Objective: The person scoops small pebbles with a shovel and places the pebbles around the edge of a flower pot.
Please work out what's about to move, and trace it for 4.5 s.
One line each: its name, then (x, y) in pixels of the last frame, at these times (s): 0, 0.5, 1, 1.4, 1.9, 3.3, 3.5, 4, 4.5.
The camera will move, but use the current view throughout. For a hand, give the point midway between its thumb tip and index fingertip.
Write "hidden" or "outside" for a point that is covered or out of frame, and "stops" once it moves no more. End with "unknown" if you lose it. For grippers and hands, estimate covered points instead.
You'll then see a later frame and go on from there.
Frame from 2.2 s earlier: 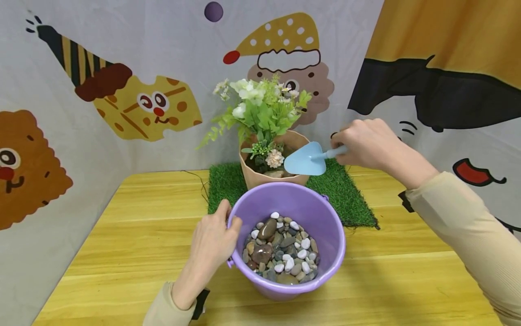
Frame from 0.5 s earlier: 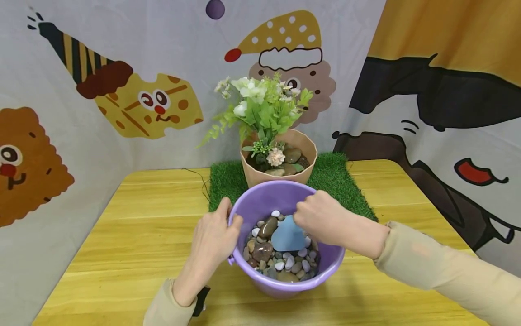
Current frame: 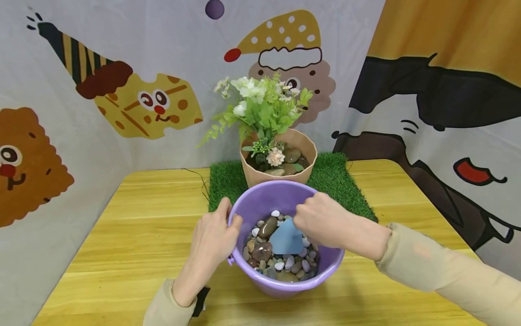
light blue plastic shovel: (289, 237) (285, 243) (280, 242) (275, 246) (273, 244) (303, 207) (308, 202) (324, 181) (333, 165)
glossy reddish-brown stone: (262, 251) (261, 249) (258, 249) (256, 248) (255, 247) (284, 204) (290, 199) (306, 176) (317, 160)
right hand: (312, 227) (305, 238) (305, 236) (299, 240) (298, 239) (331, 203) (336, 199) (352, 181) (359, 167)

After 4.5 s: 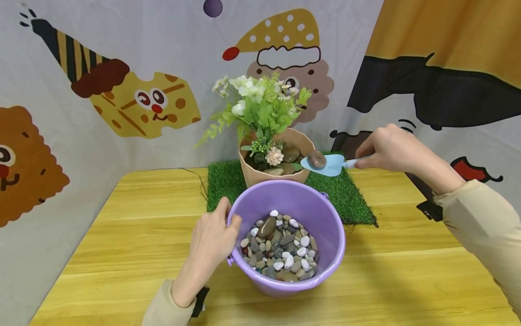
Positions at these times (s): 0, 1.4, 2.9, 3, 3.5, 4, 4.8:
light blue plastic shovel: (332, 165) (338, 160) (310, 216) (308, 220) (311, 229) (309, 234) (302, 231)
glossy reddish-brown stone: (317, 159) (298, 164) stops
right hand: (358, 166) (363, 160) (344, 211) (340, 214) (329, 214) (319, 216) (317, 215)

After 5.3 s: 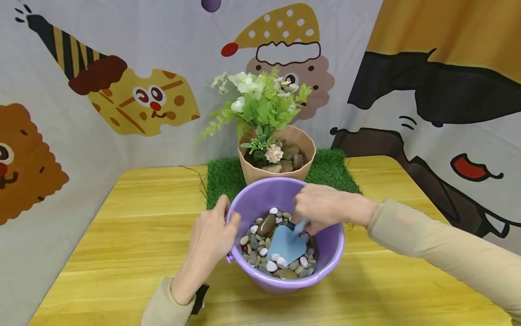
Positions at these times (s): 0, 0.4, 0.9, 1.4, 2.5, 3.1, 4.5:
light blue plastic shovel: (288, 244) (280, 248) (281, 251) (280, 248) (287, 216) (297, 191) (293, 163)
small white pebbles: (279, 261) (271, 263) (272, 268) (268, 266) (287, 218) (295, 193) (291, 166)
right hand: (309, 227) (304, 232) (302, 237) (304, 232) (315, 204) (325, 186) (319, 160)

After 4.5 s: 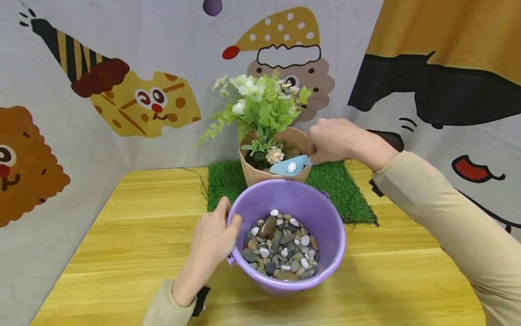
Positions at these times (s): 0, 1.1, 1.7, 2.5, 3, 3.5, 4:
light blue plastic shovel: (294, 165) (288, 164) (291, 164) (295, 190) (296, 222) (296, 229) (288, 232)
right hand: (319, 161) (290, 146) (291, 150) (334, 189) (326, 218) (316, 222) (305, 222)

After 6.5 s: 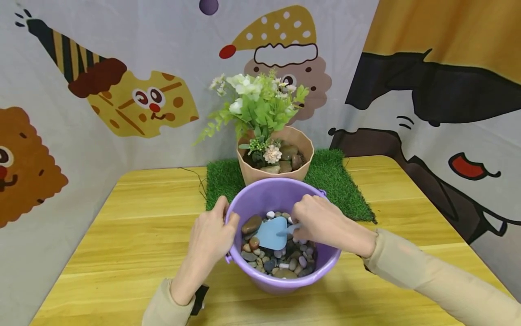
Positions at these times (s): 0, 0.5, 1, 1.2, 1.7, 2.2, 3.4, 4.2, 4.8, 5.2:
light blue plastic shovel: (276, 233) (269, 232) (267, 225) (270, 220) (282, 198) (289, 175) (282, 163) (281, 163) (286, 168) (293, 193)
flat gray pebble: hidden (245, 232) (244, 225) (247, 218) (259, 195) (266, 169) (264, 162) hidden hidden hidden
oblong glossy brown stone: (252, 225) (257, 217) (261, 224) (263, 227) (266, 235) stops
right hand: (300, 233) (294, 234) (294, 224) (297, 218) (312, 200) (315, 179) (286, 149) (284, 147) (309, 170) (327, 194)

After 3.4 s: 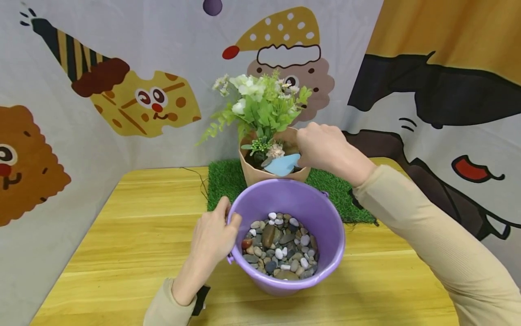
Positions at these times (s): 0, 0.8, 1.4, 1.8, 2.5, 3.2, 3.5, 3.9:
light blue plastic shovel: (285, 164) (283, 164) (289, 169) (295, 194) (294, 229) (288, 231) (287, 232) (279, 241)
right hand: (289, 150) (287, 148) (312, 171) (330, 195) (314, 224) (307, 229) (307, 231) (303, 239)

